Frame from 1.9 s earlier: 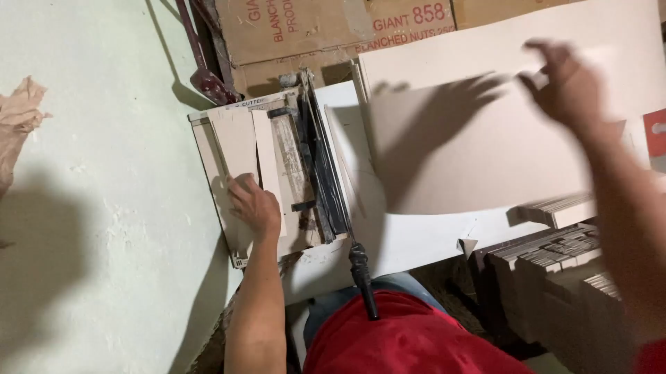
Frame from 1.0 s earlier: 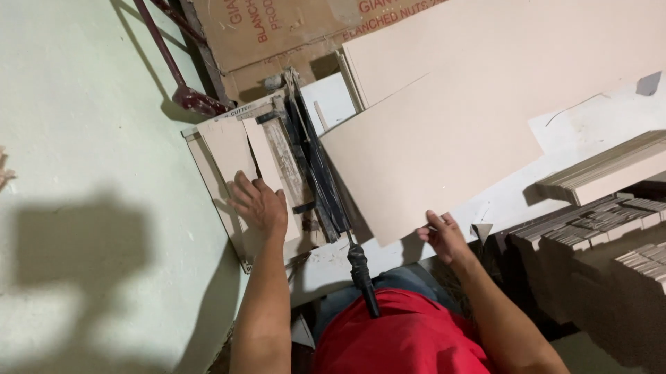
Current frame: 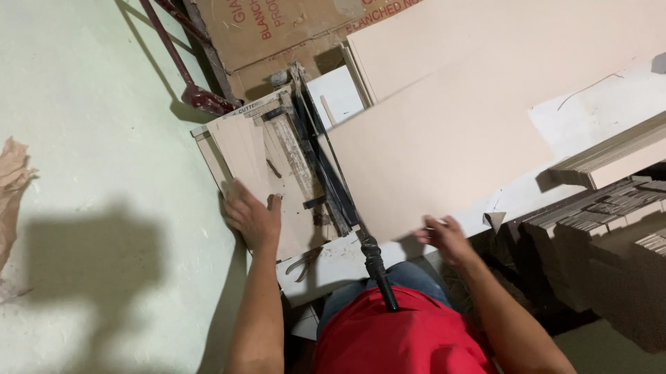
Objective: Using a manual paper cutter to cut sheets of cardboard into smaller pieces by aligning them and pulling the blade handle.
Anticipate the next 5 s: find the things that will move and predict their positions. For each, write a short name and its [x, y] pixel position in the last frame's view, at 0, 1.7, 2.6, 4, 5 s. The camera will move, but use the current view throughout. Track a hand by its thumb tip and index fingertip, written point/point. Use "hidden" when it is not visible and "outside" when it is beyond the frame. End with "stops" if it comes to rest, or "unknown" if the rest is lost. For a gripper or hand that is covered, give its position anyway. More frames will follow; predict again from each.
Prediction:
beige cardboard sheet: [437, 151] [411, 134] [398, 131] [410, 127] [398, 138]
left hand: [277, 194]/[233, 180] [329, 222]/[330, 218] [340, 202]/[319, 159] [280, 187]/[227, 169] [341, 200]/[321, 163]
right hand: [426, 219]/[431, 222] [411, 188]/[432, 188] [390, 196]/[390, 206] [411, 189]/[425, 190] [391, 213]/[395, 218]

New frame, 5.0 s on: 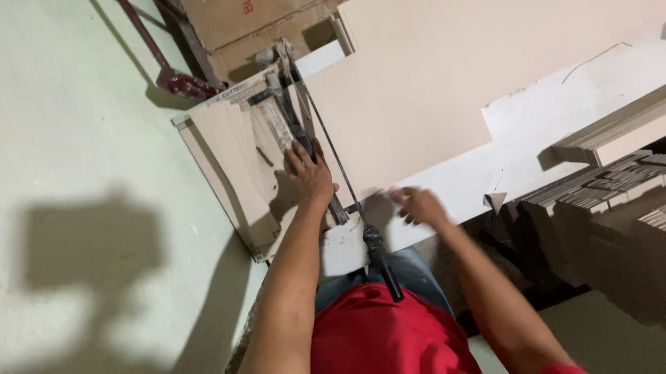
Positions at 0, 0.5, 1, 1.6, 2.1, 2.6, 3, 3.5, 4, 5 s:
beige cardboard sheet: [395, 119] [399, 119] [395, 112] [397, 119] [390, 127] [385, 124] [388, 122] [388, 122] [389, 125] [375, 127]
left hand: [337, 188]/[314, 149] [337, 185]/[319, 144] [340, 212]/[336, 223] [278, 213]/[274, 207] [335, 184]/[312, 151] [334, 188]/[311, 150] [336, 186]/[315, 147] [305, 224]/[305, 226] [259, 176]/[200, 166] [331, 187]/[310, 156]
right hand: [390, 200]/[394, 204] [373, 251]/[375, 212] [351, 200]/[346, 181] [409, 171]/[419, 177] [391, 185]/[389, 192] [349, 269]/[366, 221] [363, 263]/[372, 221] [381, 231]/[374, 218] [412, 169]/[422, 176] [374, 221]/[376, 205]

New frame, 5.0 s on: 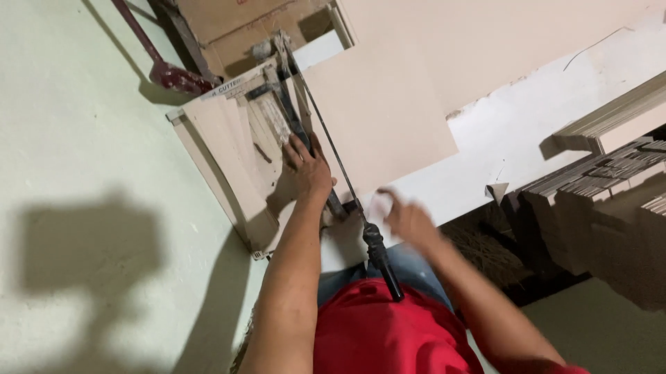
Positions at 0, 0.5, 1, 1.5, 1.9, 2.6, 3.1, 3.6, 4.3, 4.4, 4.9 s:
beige cardboard sheet: [377, 116] [384, 112] [382, 111] [373, 112] [370, 113] [373, 109] [374, 112] [361, 117] [367, 111] stops
paper cutter blade arm with black handle: [374, 239] [371, 228] [372, 236] [372, 236] [372, 236] [374, 235] [374, 235] [374, 235] [371, 218] [374, 228] [374, 234]
left hand: [333, 179]/[311, 147] [334, 178]/[315, 139] [314, 211]/[314, 215] [270, 202]/[279, 200] [339, 178]/[312, 130] [337, 174]/[330, 137] [284, 203]/[288, 205] [336, 176]/[312, 135] [339, 177]/[313, 129] [343, 174]/[323, 129] [303, 207]/[305, 209]
right hand: [377, 213]/[379, 196] [369, 244]/[372, 208] [414, 162]/[430, 167] [398, 174]/[399, 179] [388, 169]/[388, 182] [366, 252]/[378, 212] [414, 160]/[417, 170] [391, 166]/[389, 179] [372, 233]/[372, 207] [368, 242]/[375, 212] [403, 171]/[411, 171]

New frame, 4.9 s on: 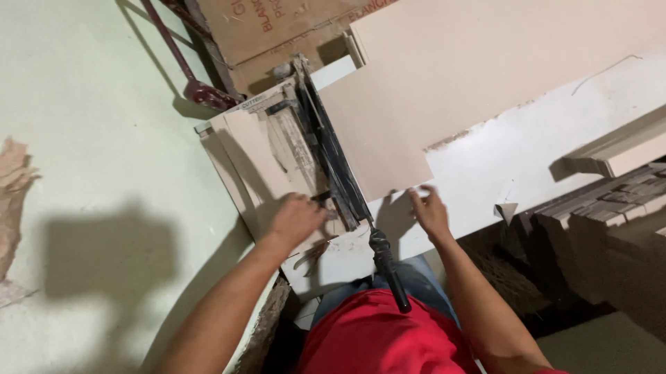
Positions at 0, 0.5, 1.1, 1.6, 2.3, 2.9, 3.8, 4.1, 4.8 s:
beige cardboard sheet: [375, 130] [376, 119] [380, 159] [356, 133] [365, 130] [361, 127] [350, 140] [358, 137] [356, 132]
paper cutter blade arm with black handle: [380, 246] [380, 246] [380, 246] [380, 246] [377, 232] [380, 246] [380, 246] [377, 238] [384, 245]
left hand: [313, 217]/[315, 219] [279, 179]/[232, 161] [280, 179]/[240, 159] [349, 189]/[328, 143] [346, 191]/[325, 147] [310, 218]/[315, 221] [346, 191]/[323, 151] [345, 192]/[326, 148] [336, 222]/[338, 222]
right hand: [409, 186]/[418, 188] [415, 152]/[449, 128] [418, 195]/[424, 175] [398, 169]/[403, 148] [380, 247]/[381, 217] [398, 171]/[408, 151] [386, 201]/[389, 167] [372, 255]/[379, 221] [381, 187]/[394, 172]

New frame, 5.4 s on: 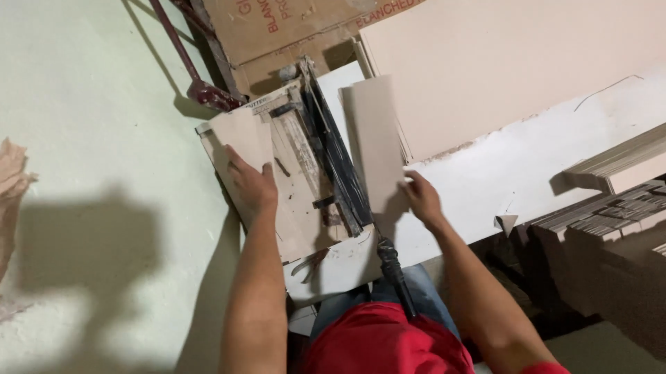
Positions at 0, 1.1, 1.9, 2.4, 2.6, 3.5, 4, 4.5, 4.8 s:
beige cardboard sheet: [377, 145] [352, 148] [354, 127] [351, 128] [369, 124] [335, 150] [340, 157] [328, 155] hidden
paper cutter blade arm with black handle: [388, 255] [383, 252] [386, 253] [386, 253] [386, 253] [386, 253] [382, 232] [388, 253] [388, 253]
pile of cardboard strips: [248, 161] [245, 175] [245, 175] [243, 169] [243, 170] [245, 175] [245, 175] [245, 175] [244, 168]
left hand: [268, 166]/[225, 149] [351, 196]/[325, 153] [343, 228]/[341, 229] [296, 218]/[291, 215] [305, 213]/[300, 208] [349, 194]/[328, 154] [348, 195]/[328, 154] [358, 211]/[355, 205] [302, 219]/[298, 219]
right hand: [399, 186]/[402, 177] [365, 278]/[382, 222] [372, 184]/[385, 178] [376, 178]/[381, 170] [376, 173]/[383, 164] [363, 176]/[358, 168] [385, 251]/[383, 222] [403, 259]/[408, 232] [442, 263]/[448, 250]

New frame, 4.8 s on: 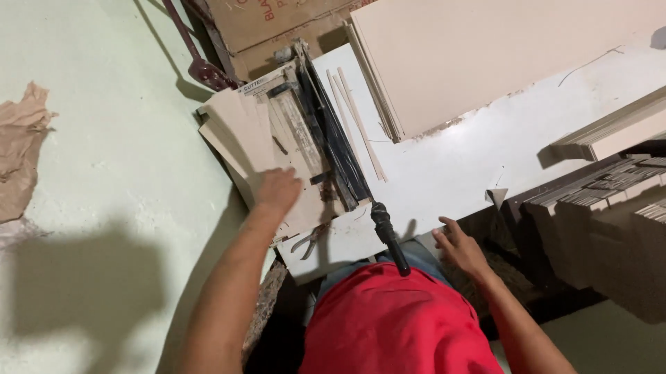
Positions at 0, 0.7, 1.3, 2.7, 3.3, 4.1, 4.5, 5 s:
pile of cardboard strips: [245, 145] [255, 140] [258, 158] [257, 159] [256, 152] [248, 145] [251, 143] [257, 147]
left hand: [300, 191]/[296, 192] [262, 141]/[229, 121] [233, 160]/[223, 154] [244, 188]/[228, 182] [264, 168]/[244, 154] [275, 178]/[240, 167] [286, 160]/[245, 141] [419, 121]/[390, 104]
right hand: [435, 229]/[441, 220] [471, 253]/[478, 245] [463, 247]/[466, 241] [452, 234]/[461, 232] [428, 208]/[432, 198] [348, 191]/[350, 171] [436, 134]/[445, 129] [444, 117]/[443, 118]

